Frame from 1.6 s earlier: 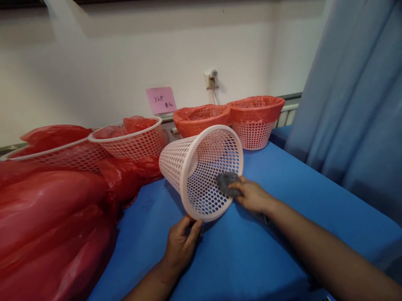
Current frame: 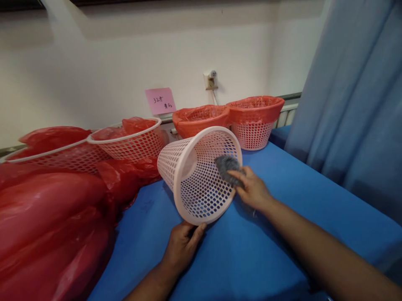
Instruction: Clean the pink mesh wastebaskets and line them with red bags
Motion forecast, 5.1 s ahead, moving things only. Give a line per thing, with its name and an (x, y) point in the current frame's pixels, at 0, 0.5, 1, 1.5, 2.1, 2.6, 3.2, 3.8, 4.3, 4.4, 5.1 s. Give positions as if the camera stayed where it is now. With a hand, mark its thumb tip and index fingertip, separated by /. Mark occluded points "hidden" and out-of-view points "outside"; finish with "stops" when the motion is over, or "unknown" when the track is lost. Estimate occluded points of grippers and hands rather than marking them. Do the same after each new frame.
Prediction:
gray cleaning cloth: (231, 171) (232, 203) (228, 225) (232, 197) (233, 179) (236, 171) (240, 162) (228, 174) (217, 189) (198, 207) (247, 178)
left hand: (205, 225)/(207, 227) (201, 225)/(201, 234) (207, 226)/(212, 225) (203, 226)/(203, 231) (202, 225)/(205, 226) (199, 225)/(201, 230) (196, 225)/(197, 231) (201, 225)/(202, 229) (196, 224)/(196, 226) (195, 230)/(193, 224) (197, 231)/(198, 225)
right hand: (237, 187)/(228, 174) (232, 203)/(221, 190) (222, 227)/(209, 214) (234, 203)/(224, 194) (238, 193)/(230, 183) (240, 188)/(232, 176) (243, 180)/(235, 168) (234, 189)/(225, 176) (224, 212)/(212, 197) (215, 233)/(196, 218) (244, 170)/(242, 164)

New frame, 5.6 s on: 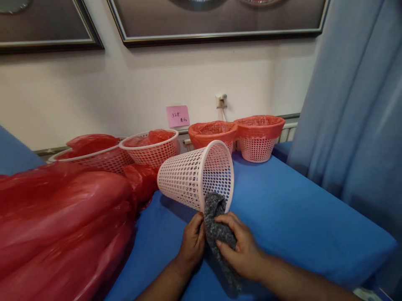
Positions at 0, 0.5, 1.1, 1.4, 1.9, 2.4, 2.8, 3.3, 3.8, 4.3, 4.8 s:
pink mesh wastebasket: (197, 178) (199, 186) (200, 182) (201, 182) (204, 178) (199, 181) (197, 186) (193, 177) (205, 182) (208, 181) (210, 181)
gray cleaning cloth: (220, 236) (226, 153) (245, 208) (236, 156) (211, 233) (237, 182) (207, 150) (238, 219) (245, 187) (238, 156) (211, 236)
left hand: (209, 224)/(213, 222) (210, 230)/(213, 228) (208, 228)/(209, 225) (207, 228)/(210, 219) (199, 222)/(199, 218) (197, 219)/(195, 218) (198, 220)/(196, 219) (193, 216)/(189, 215) (201, 223)/(201, 221) unknown
right hand: (219, 246)/(214, 223) (225, 153)/(223, 142) (240, 198)/(236, 192) (235, 159)/(238, 142) (227, 237)/(221, 238) (242, 198)/(233, 184) (214, 163)/(208, 146) (231, 209)/(226, 204) (244, 180)/(237, 173) (238, 153)/(237, 142) (228, 243)/(215, 241)

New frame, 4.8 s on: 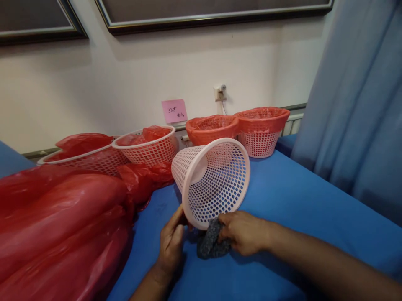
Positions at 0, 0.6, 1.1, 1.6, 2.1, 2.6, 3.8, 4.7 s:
gray cleaning cloth: (212, 240) (238, 196) (237, 162) (238, 245) (183, 165) (254, 207) (192, 232) (215, 237)
left hand: (183, 223)/(187, 204) (194, 221)/(188, 202) stops
right hand: (232, 247)/(217, 245) (246, 209)/(239, 200) (237, 158)/(233, 149) (236, 240)/(224, 227) (201, 182)/(187, 166) (250, 195)/(246, 193) (211, 254)/(195, 245) (209, 238)/(196, 222)

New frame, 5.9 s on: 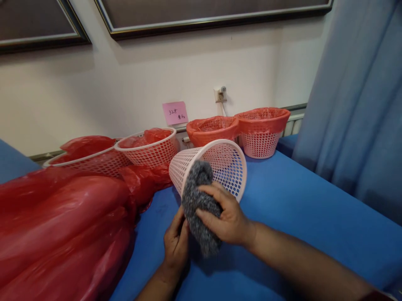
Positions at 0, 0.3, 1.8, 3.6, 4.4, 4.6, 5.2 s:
gray cleaning cloth: (202, 207) (168, 205) (185, 229) (216, 231) (248, 168) (222, 155) (235, 209)
left hand: (189, 220)/(187, 205) (195, 224)/(190, 213) (171, 218)/(186, 203) (193, 219)/(186, 201) (195, 219)/(186, 201) (195, 220)/(187, 201) (190, 218)/(186, 201)
right hand: (201, 219)/(194, 196) (186, 227)/(170, 212) (209, 241)/(189, 238) (234, 241)/(223, 238) (247, 164)/(250, 156) (222, 159)/(225, 138) (248, 207)/(237, 205)

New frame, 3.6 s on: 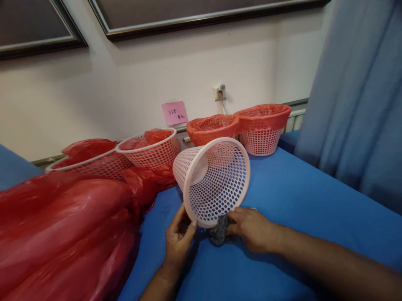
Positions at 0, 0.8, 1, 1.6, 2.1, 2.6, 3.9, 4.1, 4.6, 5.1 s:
pink mesh wastebasket: (212, 180) (209, 179) (209, 181) (211, 179) (215, 183) (220, 181) (225, 177) stops
gray cleaning cloth: (220, 230) (250, 165) (224, 153) (238, 208) (269, 182) (267, 192) (267, 198) stops
red plastic bag: (148, 182) (148, 182) (148, 182) (148, 182) (148, 182) (148, 182) (155, 185) (162, 189) (177, 207) (181, 223)
left hand: (196, 219)/(189, 200) (198, 219)/(189, 200) (199, 219)/(190, 200) (193, 218)/(188, 200) (195, 218)/(184, 201) (168, 169)/(169, 165) (168, 201)/(167, 196) (174, 200)/(173, 204) (177, 207)/(176, 198) (192, 219)/(194, 214)
right hand: (238, 239)/(227, 236) (249, 161)/(252, 153) (223, 157)/(226, 136) (251, 205)/(240, 202) (267, 178)/(274, 168) (265, 181)/(269, 174) (211, 257)/(200, 264) (218, 245)/(208, 253) (215, 246)/(206, 253) (216, 247)/(207, 254)

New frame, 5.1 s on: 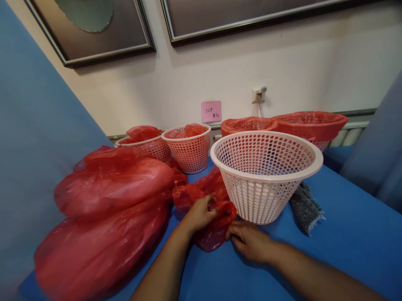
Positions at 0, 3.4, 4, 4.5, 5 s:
red plastic bag: (206, 208) (266, 254) (261, 260) (271, 254) (277, 235)
left hand: (217, 208)/(218, 203) (208, 198)/(204, 198) (205, 203)/(203, 209) (207, 203)/(205, 211) (209, 206)/(205, 213)
right hand: (236, 240)/(227, 243) (346, 247)/(335, 235) (298, 257)/(300, 267) (339, 259)/(327, 235) (317, 230)/(314, 235)

